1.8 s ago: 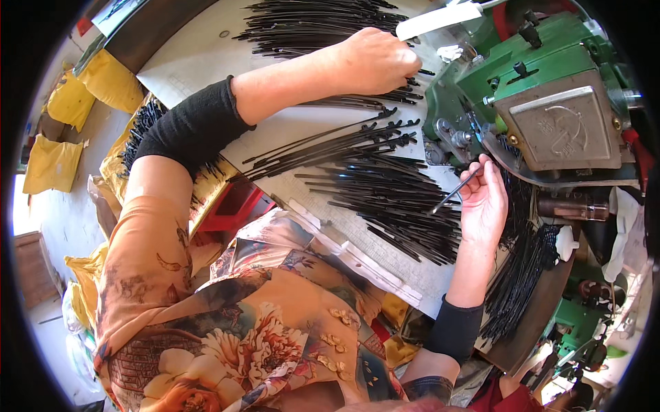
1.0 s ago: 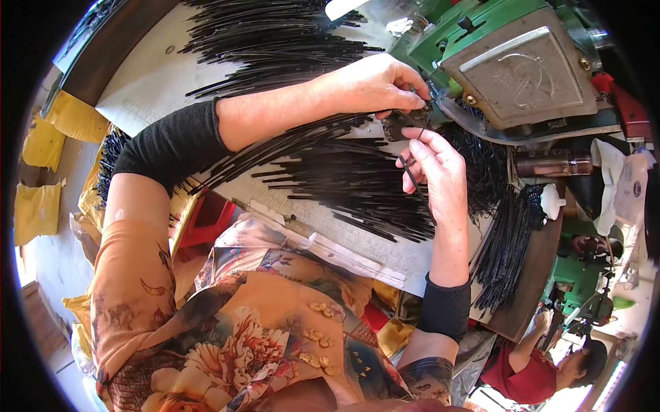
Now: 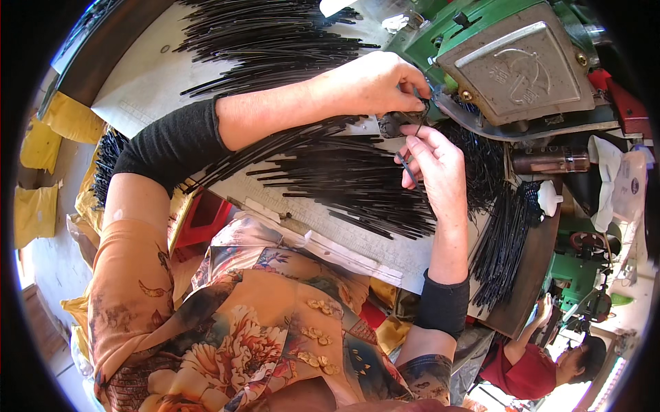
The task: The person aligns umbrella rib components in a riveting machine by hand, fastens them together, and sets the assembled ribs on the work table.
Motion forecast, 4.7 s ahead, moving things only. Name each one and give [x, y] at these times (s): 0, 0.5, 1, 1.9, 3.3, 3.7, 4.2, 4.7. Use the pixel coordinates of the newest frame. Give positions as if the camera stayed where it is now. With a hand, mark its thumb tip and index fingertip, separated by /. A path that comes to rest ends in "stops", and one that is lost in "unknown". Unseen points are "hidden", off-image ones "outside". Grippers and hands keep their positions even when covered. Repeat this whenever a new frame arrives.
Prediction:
black umbrella rib assembly: [410, 173] [410, 174] [419, 186] [418, 143] [431, 110] [430, 127] [408, 121] [406, 171]
long black umbrella rib: hidden [349, 115] [340, 110] [381, 129] [423, 103] hidden hidden hidden
left hand: [418, 108]/[423, 97] [416, 107]/[416, 96] [419, 106]/[398, 112] [400, 139]/[399, 134] [416, 96]/[406, 97] [415, 104]/[400, 108] [380, 123]/[369, 114] [387, 101]/[384, 99]
right hand: [411, 140]/[402, 133] [412, 139]/[402, 132] [413, 137]/[399, 132] [434, 138]/[422, 128] [460, 129]/[451, 121] [466, 129]/[462, 120] [422, 151]/[422, 139] [408, 155]/[401, 141]

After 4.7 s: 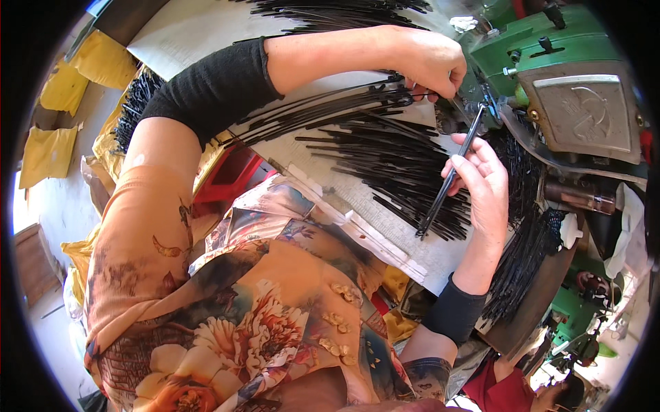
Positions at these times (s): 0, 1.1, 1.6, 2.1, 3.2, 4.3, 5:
black umbrella rib assembly: [453, 171] [445, 171] [448, 170] [449, 170] [455, 185] [449, 182] [509, 242]
thin black rib with hooked joint: [345, 106] [378, 106] [384, 104] [381, 105] [412, 147] [414, 150] hidden
left hand: [447, 97]/[443, 94] [476, 103]/[478, 103] [479, 105]/[480, 102] [482, 105]/[465, 107] [485, 110]/[470, 117] [484, 110]/[466, 117] [432, 124]/[421, 116]
right hand: [458, 155]/[453, 140] [455, 151]/[449, 134] [461, 148]/[453, 131] [469, 142]/[461, 134] [476, 131]/[469, 125] [476, 129]/[465, 125] [529, 211]/[523, 202]

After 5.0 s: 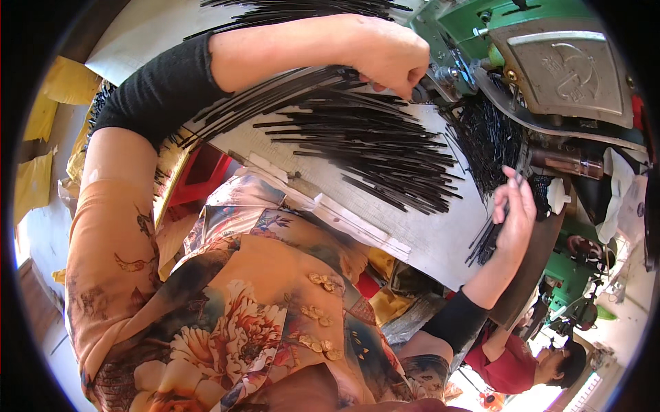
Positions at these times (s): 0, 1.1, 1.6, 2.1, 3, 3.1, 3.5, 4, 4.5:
black umbrella rib assembly: hidden [442, 90] [436, 92] [437, 78] [414, 86] [414, 84] [416, 70] [419, 67] [451, 97]
short black strut with wire: hidden hidden [455, 111] [445, 120] [444, 116] [444, 116] [452, 126] [451, 122] hidden
left hand: [404, 96]/[393, 89] [423, 83]/[419, 82] [425, 91]/[430, 86] [435, 85]/[437, 78] [440, 87]/[431, 85] [440, 88]/[431, 85] [448, 78]/[441, 76] [450, 75]/[439, 75] [456, 84]/[443, 86]
right hand: [516, 182]/[508, 172] [472, 130]/[479, 128] [449, 117]/[455, 107] [445, 120]/[445, 117] [447, 111]/[438, 103] [448, 111]/[438, 102] [456, 102]/[446, 94] [456, 101]/[446, 94] [482, 111]/[475, 98]

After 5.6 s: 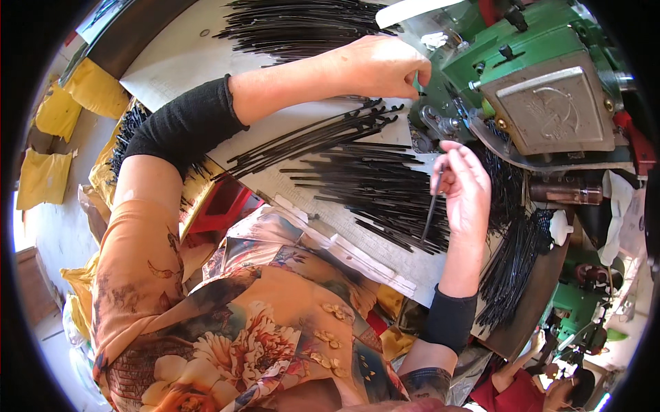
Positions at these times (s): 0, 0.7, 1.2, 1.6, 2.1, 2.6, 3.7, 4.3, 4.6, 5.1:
black umbrella rib assembly: [432, 204] [425, 205] [429, 205] [428, 204] [429, 205] [417, 158] [455, 139] [461, 128] [459, 127] [454, 148]
long black umbrella rib: hidden hidden hidden [379, 120] [373, 120] [382, 127] [423, 115] hidden hidden hidden
right hand: [455, 152]/[442, 146] [442, 152]/[429, 146] [445, 151]/[431, 145] [444, 151]/[430, 145] [445, 151]/[429, 144] [420, 169]/[403, 163] [483, 154]/[473, 146] [490, 153]/[484, 145] [487, 153]/[479, 145] [484, 154]/[485, 144]

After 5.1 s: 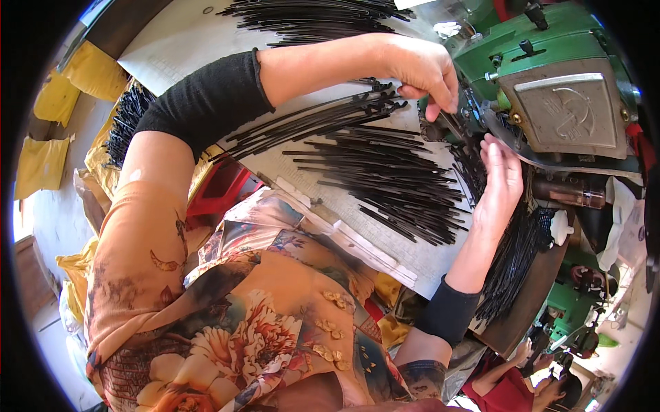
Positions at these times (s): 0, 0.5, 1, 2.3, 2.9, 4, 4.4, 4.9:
black umbrella rib assembly: [464, 139] [456, 134] [446, 169] [427, 177] [431, 174] [437, 193] [438, 192] [434, 189]
thin black rib with hooked joint: hidden [322, 107] [307, 102] [361, 109] [371, 117] [393, 158] stops
left hand: [457, 113]/[447, 114] [405, 100]/[393, 87] [378, 88]/[378, 78] [453, 105]/[457, 107] [468, 109]/[470, 109] [467, 119]/[456, 124] stops
right hand: [493, 148]/[495, 138] [459, 156]/[460, 146] [451, 157]/[442, 144] [434, 163]/[433, 146] [444, 155]/[444, 137] [455, 142]/[450, 136] [455, 140]/[449, 132] [456, 135]/[451, 127]

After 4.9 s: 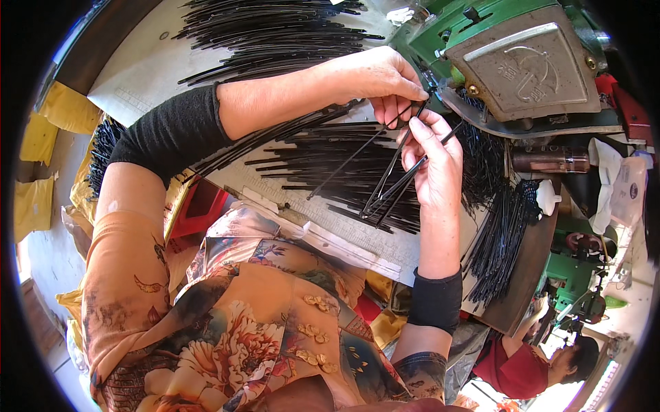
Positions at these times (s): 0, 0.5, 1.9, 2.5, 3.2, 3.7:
black umbrella rib assembly: [402, 177] [403, 174] [506, 220] hidden hidden hidden
black umbrella rib: hidden hidden hidden [386, 122] [397, 120] [388, 104]
short black strut with wire: hidden hidden hidden hidden [435, 154] [424, 137]
left hand: [427, 98]/[415, 108] [425, 96]/[413, 106] [374, 116]/[373, 111] [389, 117]/[394, 120] [379, 125]/[377, 115] [389, 111]/[377, 111]
right hand: [417, 119]/[412, 112] [418, 116]/[412, 112] [508, 203]/[507, 193] [444, 157]/[447, 149] [444, 139]/[450, 137] [426, 136]/[425, 130]

